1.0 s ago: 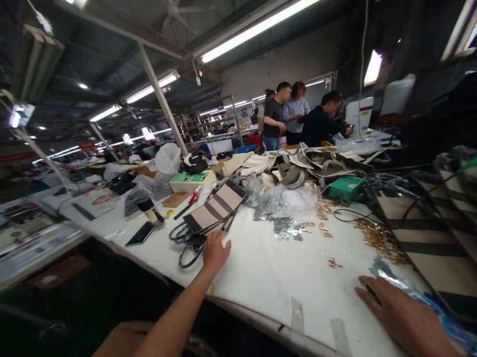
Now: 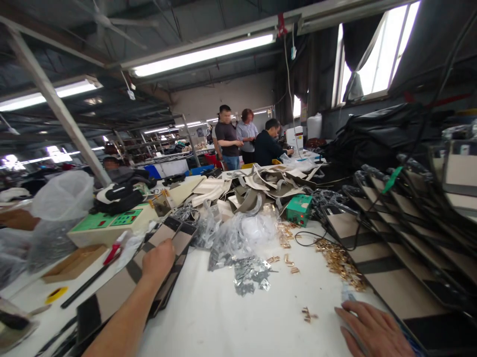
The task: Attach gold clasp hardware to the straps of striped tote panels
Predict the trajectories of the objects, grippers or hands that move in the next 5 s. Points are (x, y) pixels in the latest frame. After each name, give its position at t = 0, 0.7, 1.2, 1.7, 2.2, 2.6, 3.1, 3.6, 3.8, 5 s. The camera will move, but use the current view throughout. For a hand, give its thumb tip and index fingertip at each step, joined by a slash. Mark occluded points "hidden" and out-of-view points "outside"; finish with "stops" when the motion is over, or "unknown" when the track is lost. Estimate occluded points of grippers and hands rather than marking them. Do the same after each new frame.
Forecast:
striped tote panel with black handles: (138, 273) outside hidden hidden outside outside outside outside outside outside
left hand: (169, 246)/(168, 249) outside unknown
right hand: (345, 331)/(333, 312) outside outside outside outside outside outside outside outside (366, 308)/(367, 310)

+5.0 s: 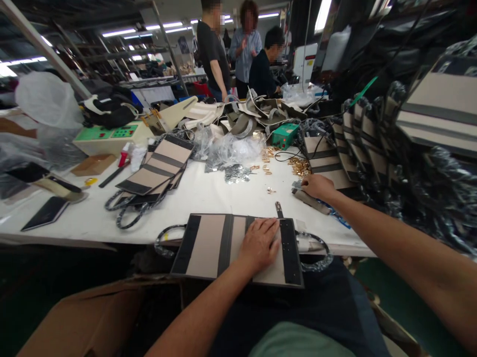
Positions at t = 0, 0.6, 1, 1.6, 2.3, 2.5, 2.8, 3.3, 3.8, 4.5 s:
striped tote panel with black handles: (238, 248) (239, 249) (238, 248) (238, 252) (236, 235) (235, 232) (238, 245) stops
narrow silver backing plate: (302, 185) (283, 222) (283, 223) (281, 222) (284, 224) stops
square silver backing plate: hidden hidden hidden hidden (243, 177) (245, 171) (283, 210) (289, 247) stops
right hand: (303, 188)/(303, 190) (289, 223)/(284, 227) (289, 224)/(284, 225) (283, 217)/(283, 218) (247, 179)/(244, 179) (248, 179)/(243, 175) (284, 217)/(280, 212) (288, 245)/(286, 243) stops

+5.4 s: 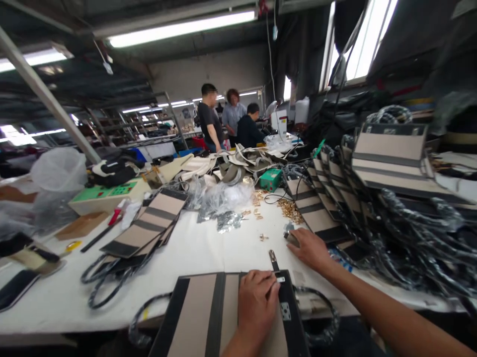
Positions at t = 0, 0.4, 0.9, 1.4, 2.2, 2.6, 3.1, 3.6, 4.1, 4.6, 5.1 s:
striped tote panel with black handles: (230, 317) (230, 307) (233, 316) (235, 322) (233, 324) (235, 328) (236, 330) (238, 326) stops
hand tool with gray wrapped handle: (302, 246) (301, 243) (300, 261) (292, 267) (283, 265) (277, 263) (278, 263) (270, 266) (274, 271) (278, 269) (300, 276)
left hand: (275, 284)/(280, 281) (274, 283)/(278, 284) (281, 282)/(284, 281) (281, 281)/(284, 281) (279, 276)/(270, 279) (279, 276)/(271, 280) (279, 277)/(271, 279) (279, 277)/(271, 280) (277, 277)/(272, 282) (279, 277)/(271, 282) (276, 275)/(271, 271)
right hand: (291, 244)/(290, 236) (289, 239)/(285, 232) (298, 240)/(302, 250) (298, 240)/(302, 256) (274, 254)/(282, 272) (272, 248)/(282, 266) (265, 251)/(278, 267) (260, 257)/(272, 271) (267, 258)/(280, 272) (270, 257)/(283, 272) (283, 284)/(283, 278)

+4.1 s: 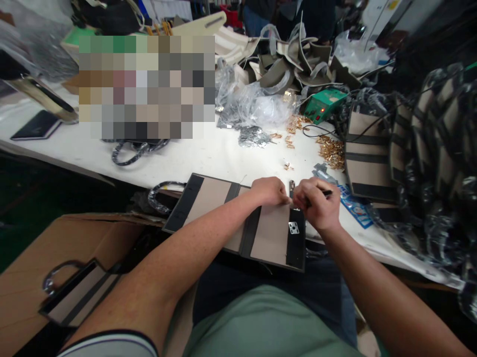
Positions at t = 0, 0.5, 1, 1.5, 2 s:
hand tool with gray wrapped handle: (310, 197) (313, 197) (314, 208) (308, 210) (309, 206)
left hand: (289, 201)/(280, 202) (291, 202)/(280, 202) (289, 199)/(284, 195) (289, 239)/(287, 223) (288, 232)/(291, 226)
right hand: (306, 182)/(312, 200) (309, 183)/(313, 201) (293, 208)/(293, 204) (292, 208)/(288, 203) (293, 207)/(289, 201)

